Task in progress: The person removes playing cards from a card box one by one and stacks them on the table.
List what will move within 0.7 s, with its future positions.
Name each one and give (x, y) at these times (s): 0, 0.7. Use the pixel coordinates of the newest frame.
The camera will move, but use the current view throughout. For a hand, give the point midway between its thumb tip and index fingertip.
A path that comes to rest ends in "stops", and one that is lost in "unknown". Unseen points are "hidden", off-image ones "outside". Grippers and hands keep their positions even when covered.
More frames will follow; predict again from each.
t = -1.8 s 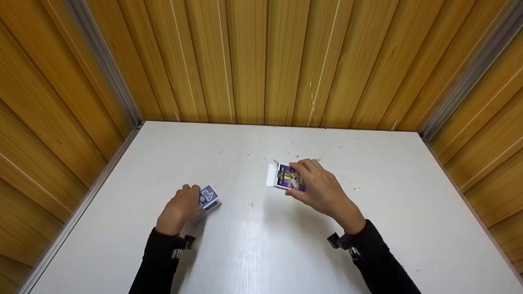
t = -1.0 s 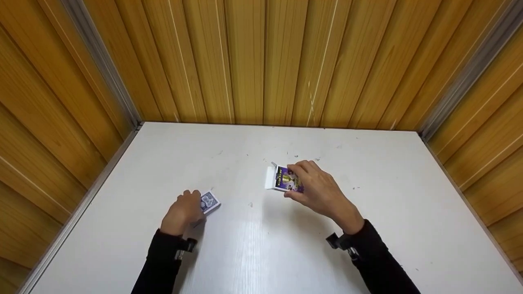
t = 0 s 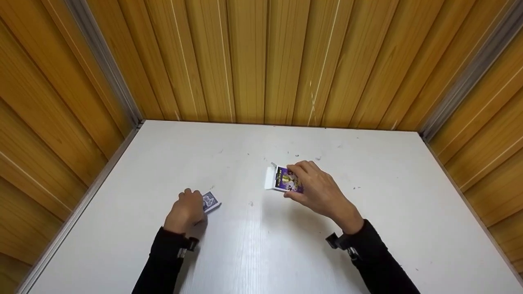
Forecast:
left hand: (202, 214) (253, 190)

